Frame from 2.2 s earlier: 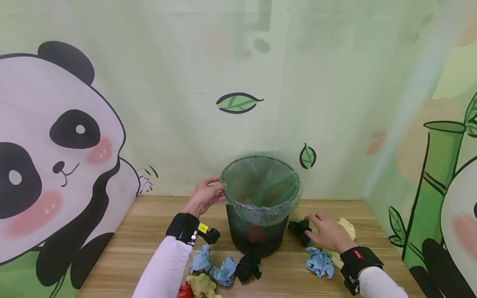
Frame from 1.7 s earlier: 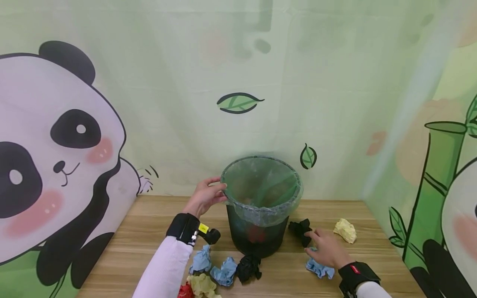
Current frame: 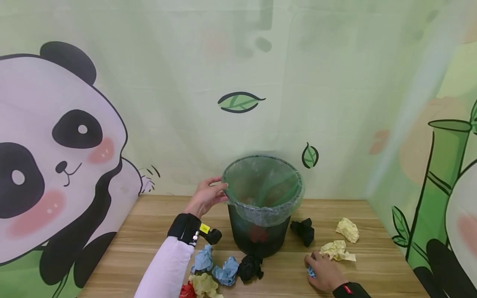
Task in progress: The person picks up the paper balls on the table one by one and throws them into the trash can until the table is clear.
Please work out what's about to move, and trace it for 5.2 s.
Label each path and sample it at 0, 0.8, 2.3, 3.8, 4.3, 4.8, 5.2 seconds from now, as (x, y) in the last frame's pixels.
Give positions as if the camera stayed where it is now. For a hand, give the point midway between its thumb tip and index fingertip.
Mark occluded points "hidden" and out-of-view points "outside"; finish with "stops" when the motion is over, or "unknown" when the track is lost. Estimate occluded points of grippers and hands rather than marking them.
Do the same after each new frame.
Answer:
blue crumpled paper ball: (312, 272) (314, 264) (320, 215) (315, 179) (305, 172) (293, 171) (281, 176)
right hand: (298, 261) (302, 253) (308, 207) (303, 175) (292, 170) (280, 169) (268, 173)

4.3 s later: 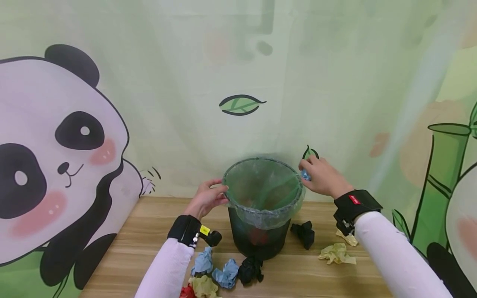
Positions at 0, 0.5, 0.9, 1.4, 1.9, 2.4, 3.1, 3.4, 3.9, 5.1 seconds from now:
blue crumpled paper ball: (306, 175) (293, 174) (281, 178) (276, 181) (271, 210) hidden hidden hidden hidden hidden
yellow crumpled paper ball: (336, 254) (336, 254) (336, 254) (336, 254) (336, 254) (336, 254) (336, 254) (336, 254) (336, 254) (325, 254)
right hand: (293, 172) (281, 172) (269, 175) (264, 179) (263, 178) (279, 171) (301, 176) (304, 186) (307, 206) (313, 242)

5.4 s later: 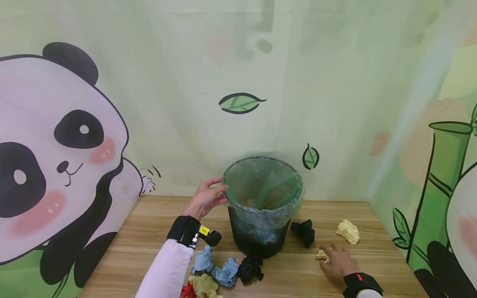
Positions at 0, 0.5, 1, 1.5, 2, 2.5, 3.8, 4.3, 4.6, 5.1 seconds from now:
yellow crumpled paper ball: (323, 256) (321, 259) (318, 260) (318, 250) (321, 240) (320, 226) (319, 183) (314, 172) (306, 168) (297, 164)
right hand: (313, 247) (310, 251) (311, 253) (311, 244) (314, 234) (313, 221) (312, 183) (306, 173) (298, 169) (289, 165)

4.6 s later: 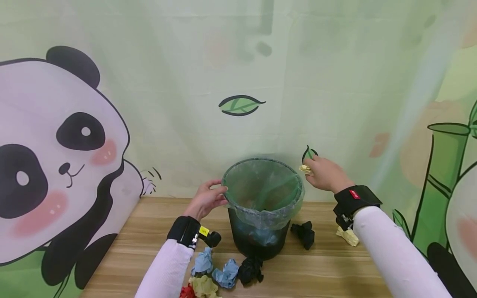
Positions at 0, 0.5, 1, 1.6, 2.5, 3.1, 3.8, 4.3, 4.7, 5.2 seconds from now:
yellow crumpled paper ball: (306, 170) (297, 165) (282, 169) (271, 175) (276, 209) (276, 209) hidden hidden hidden hidden
right hand: (298, 170) (288, 167) (274, 169) (263, 176) (268, 171) (294, 170) (297, 191) (291, 212) (289, 220) (287, 229)

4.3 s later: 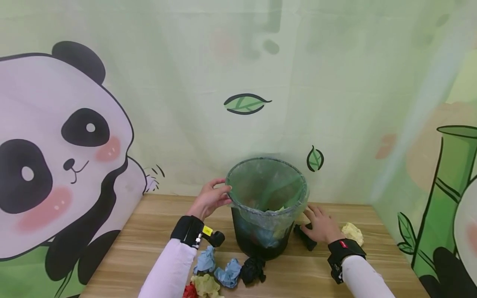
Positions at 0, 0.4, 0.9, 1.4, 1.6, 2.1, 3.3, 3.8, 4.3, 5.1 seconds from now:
black crumpled paper ball: (305, 237) (302, 232) (302, 236) (302, 240) (303, 243) (304, 243) (311, 228) (315, 213) (316, 199) (319, 178)
right hand: (295, 212) (292, 221) (291, 230) (293, 235) (295, 238) (299, 239) (305, 222) (309, 209) (310, 196) (313, 177)

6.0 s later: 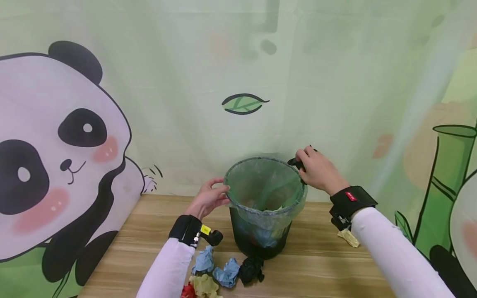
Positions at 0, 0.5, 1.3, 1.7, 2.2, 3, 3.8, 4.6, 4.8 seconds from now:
black crumpled paper ball: (296, 163) (275, 177) hidden hidden hidden hidden hidden hidden hidden
pale yellow crumpled paper ball: (348, 238) (348, 238) (348, 238) (348, 238) (348, 238) (348, 238) (341, 231) (338, 243) (339, 242)
right hand: (292, 163) (271, 174) (265, 173) (292, 164) (315, 181) (329, 210) (330, 226) (325, 237) (324, 235)

